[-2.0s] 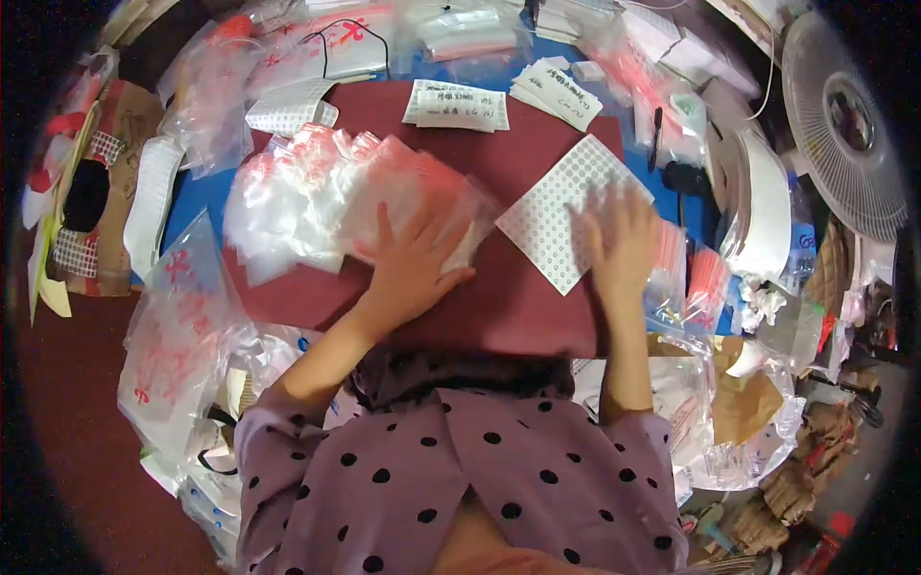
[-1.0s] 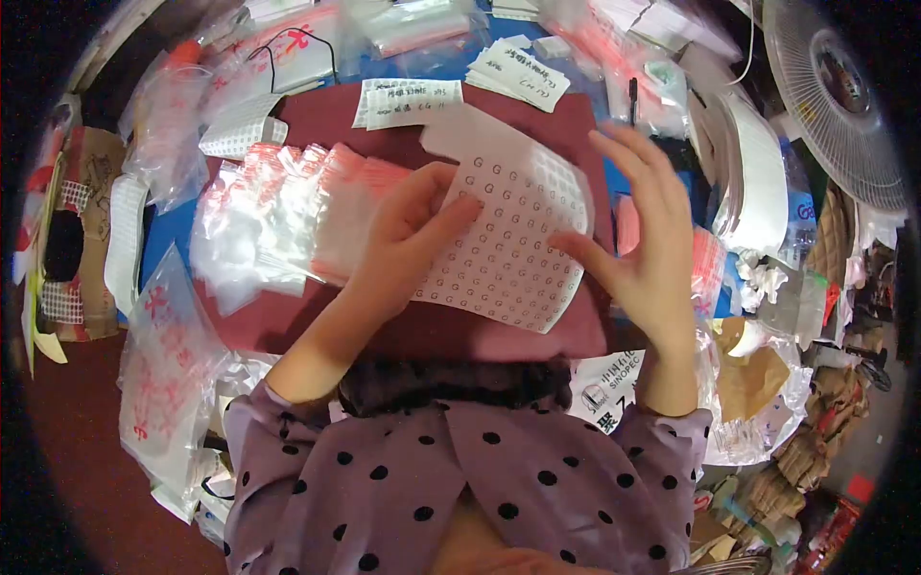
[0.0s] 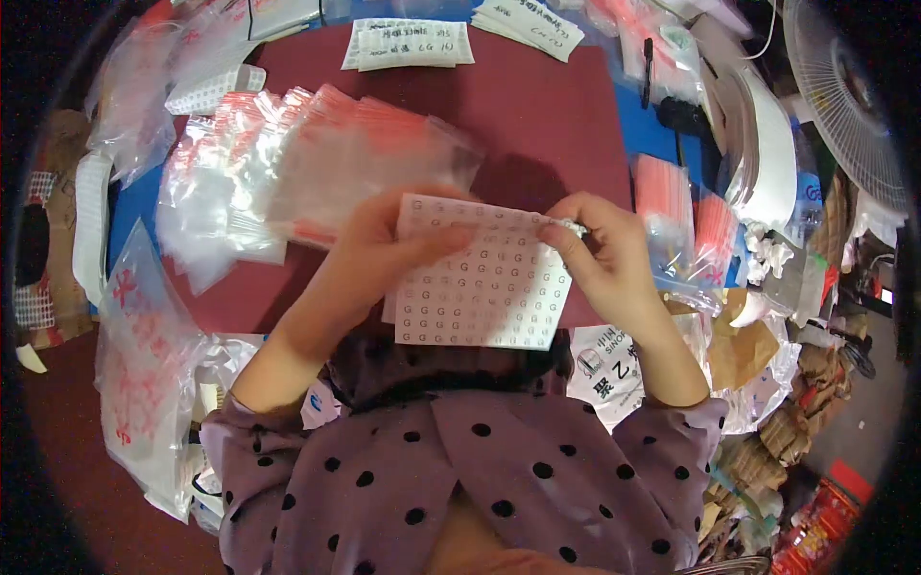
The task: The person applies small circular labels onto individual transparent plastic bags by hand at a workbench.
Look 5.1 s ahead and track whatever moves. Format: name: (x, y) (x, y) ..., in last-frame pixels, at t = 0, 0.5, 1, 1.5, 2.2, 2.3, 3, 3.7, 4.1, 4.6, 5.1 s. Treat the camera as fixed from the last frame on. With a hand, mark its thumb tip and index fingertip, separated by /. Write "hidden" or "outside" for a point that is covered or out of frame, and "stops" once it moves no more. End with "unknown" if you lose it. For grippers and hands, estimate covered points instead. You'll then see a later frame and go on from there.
white sheet of round G stickers: (482, 276) (451, 294) (419, 301) (413, 299) (406, 299) (423, 300) (475, 310) (479, 313) (472, 311) (458, 315) (489, 307)
small clear zip bag: hidden hidden (413, 178) (413, 178) (413, 178) (413, 178) (501, 207) (587, 173) stops
left hand: (469, 219)/(474, 216) (441, 252)/(462, 238) (397, 253)/(420, 244) (394, 251)/(420, 248) (392, 268)/(399, 252) (402, 275)/(412, 250) (466, 268)/(473, 239) (476, 272)/(488, 245) (451, 255)/(467, 254) (432, 246)/(457, 263) (467, 275)/(474, 241)
right hand: (539, 238)/(541, 223) (523, 238)/(511, 219) (490, 243)/(475, 218) (491, 253)/(473, 227) (490, 288)/(463, 262) (488, 224)/(478, 199) (484, 173)/(478, 147) (480, 187)/(491, 167) (490, 256)/(477, 233) (479, 282)/(465, 260) (473, 167)/(465, 146)

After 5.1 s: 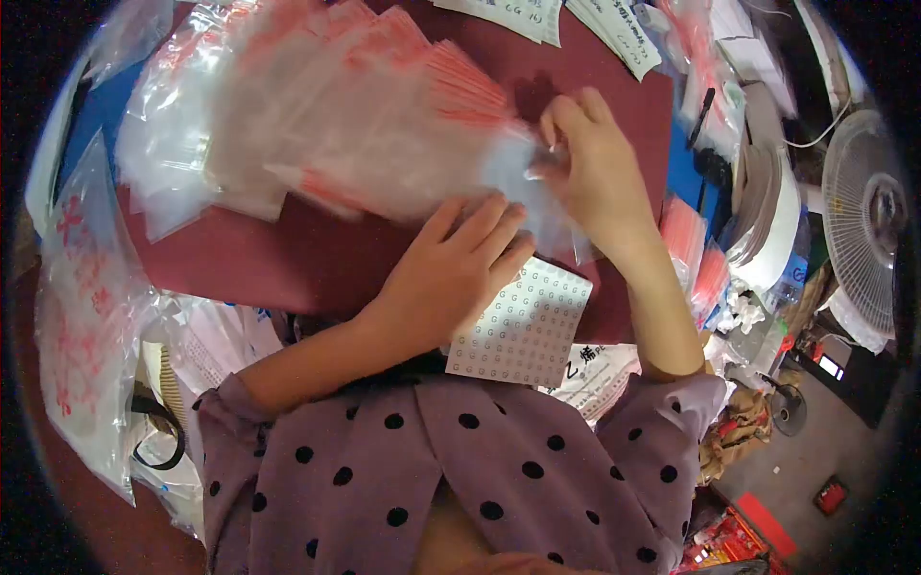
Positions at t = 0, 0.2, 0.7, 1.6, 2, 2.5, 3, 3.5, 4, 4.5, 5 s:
white sheet of round G stickers: (518, 321) (517, 321) (513, 319) (509, 368) (518, 334) (496, 314) (520, 318) (532, 320) (497, 315) (459, 314) (487, 328)
left hand: (500, 280)/(517, 245) (498, 287)/(516, 252) (494, 278)/(510, 247) (504, 302)/(525, 296) (493, 291)/(506, 270) (458, 274)/(470, 260) (499, 262)/(486, 266) (533, 271)/(527, 261) (496, 249)/(486, 245) (454, 246)/(449, 244) (477, 287)/(488, 257)
right hand: (541, 166)/(548, 144) (523, 176)/(528, 146) (553, 163)/(567, 144) (524, 326)/(513, 302) (544, 190)/(552, 169) (564, 315)/(567, 236) (580, 281)/(583, 278) (588, 304)/(593, 276) (564, 297)/(563, 265) (529, 296)/(531, 255) (525, 194)/(527, 167)

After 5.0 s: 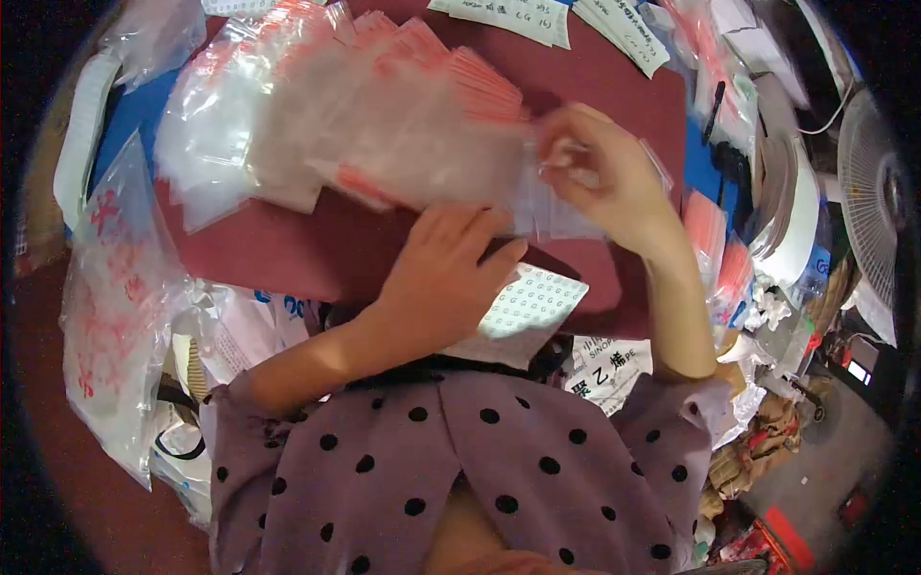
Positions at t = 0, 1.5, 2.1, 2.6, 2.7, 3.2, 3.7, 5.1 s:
white sheet of round G stickers: (511, 313) (513, 303) (510, 303) (496, 285) (510, 283) (510, 297) (507, 304) (505, 286)
left hand: (501, 274)/(511, 245) (500, 264)/(517, 231) (496, 237)/(513, 241) (466, 246)/(474, 228) (470, 251)/(482, 213) (483, 259)/(499, 228) (484, 265)/(503, 238) (465, 250)/(485, 216)
right hand: (543, 184)/(543, 157) (531, 160)/(552, 143) (553, 258)/(537, 228) (523, 247)/(517, 213) (530, 184)/(522, 153) (501, 161)/(522, 129) (518, 177)/(527, 143) (510, 148)/(526, 128)

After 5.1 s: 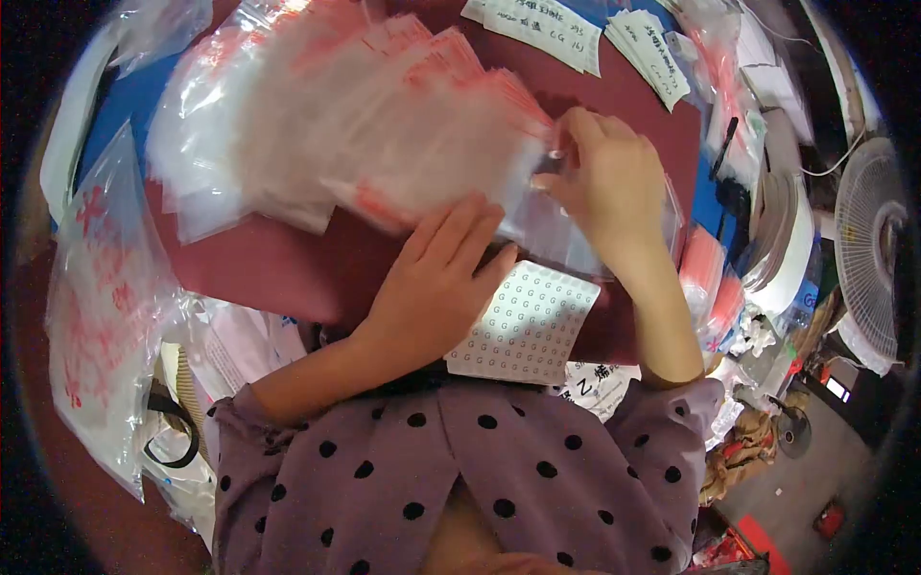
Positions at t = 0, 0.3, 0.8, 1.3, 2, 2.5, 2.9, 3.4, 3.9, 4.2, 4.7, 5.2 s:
white sheet of round G stickers: (521, 322) (525, 326) (535, 335) (542, 353) (519, 348) (526, 325) (522, 324) (522, 327) (534, 332) (516, 321) (531, 333) (506, 330)
left hand: (482, 283)/(505, 250) (489, 292)/(514, 260) (493, 282)/(483, 269) (548, 309)/(550, 296) (515, 277)/(520, 283) (503, 278)/(514, 242) (507, 285)/(520, 243) (505, 287)/(523, 253) (509, 323)/(526, 290) (514, 271)/(519, 246) (526, 266)/(534, 260) (497, 247)/(514, 253)
right hand: (536, 180)/(554, 161) (557, 198)/(587, 174) (591, 302)/(594, 301) (608, 320)/(614, 283) (580, 344)/(574, 312) (568, 198)/(568, 157) (570, 182)/(590, 143) (534, 190)/(542, 149) (560, 168)/(586, 155) (544, 282)/(558, 255) (566, 277)/(568, 255) (539, 305)/(522, 269)

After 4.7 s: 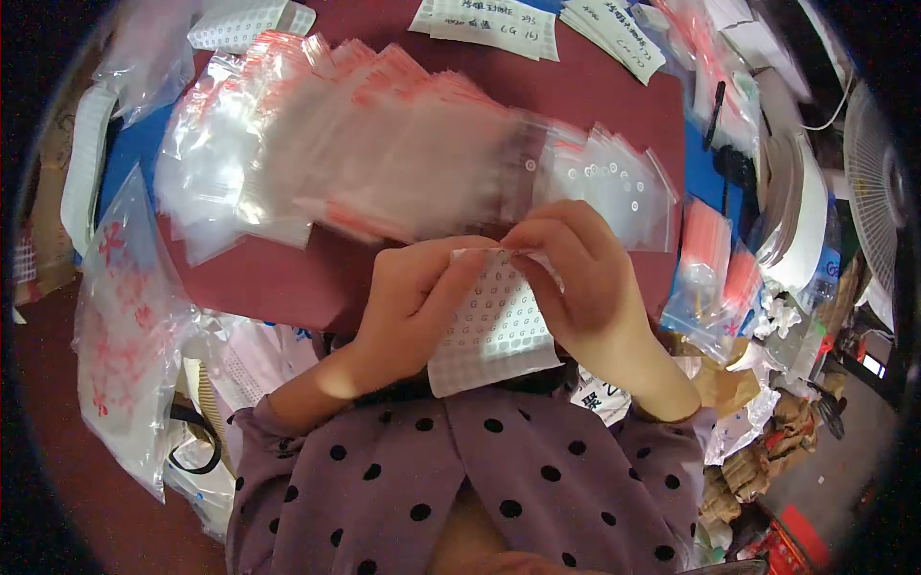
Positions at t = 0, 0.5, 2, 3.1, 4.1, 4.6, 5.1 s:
white sheet of round G stickers: (492, 322) (469, 321) (499, 316) (485, 344) (504, 313) (499, 305) (512, 348)
left hand: (477, 255)/(493, 250) (449, 240)/(473, 245) (481, 275)/(488, 237) (475, 281)/(477, 293) (486, 255)/(509, 225) (444, 245)/(449, 236) (497, 295)/(499, 278)
right hand: (527, 262)/(519, 238) (506, 296)/(479, 259) (517, 158)/(529, 128) (505, 283)/(498, 268) (536, 142)/(547, 107) (542, 277)/(562, 232) (571, 305)/(573, 302)

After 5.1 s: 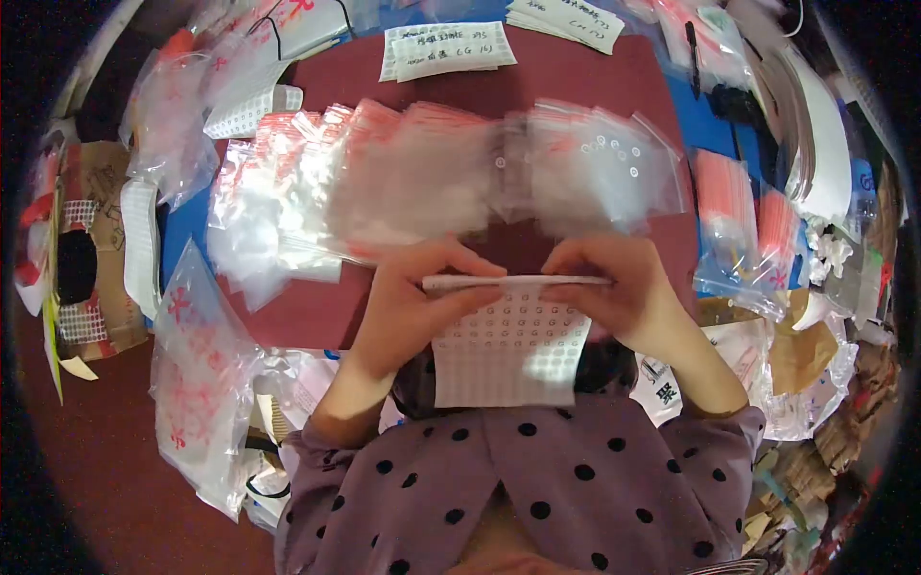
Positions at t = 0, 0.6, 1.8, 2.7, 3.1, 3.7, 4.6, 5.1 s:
white sheet of round G stickers: (511, 333) (514, 326) (481, 315) (484, 319) (467, 306) (472, 317) (506, 278) (510, 284)
left hand: (487, 287)/(487, 271) (496, 262)/(501, 255) (474, 263)/(479, 230) (475, 272)/(485, 237) (452, 282)/(452, 254) (426, 243)/(463, 246) (487, 275)/(492, 223) (486, 274)/(495, 230)
right hand: (561, 283)/(565, 280) (577, 286)/(560, 250) (489, 158)/(480, 127) (498, 158)/(496, 132) (503, 195)/(494, 167) (502, 274)/(459, 251) (471, 164)/(450, 136) (480, 170)/(476, 136)

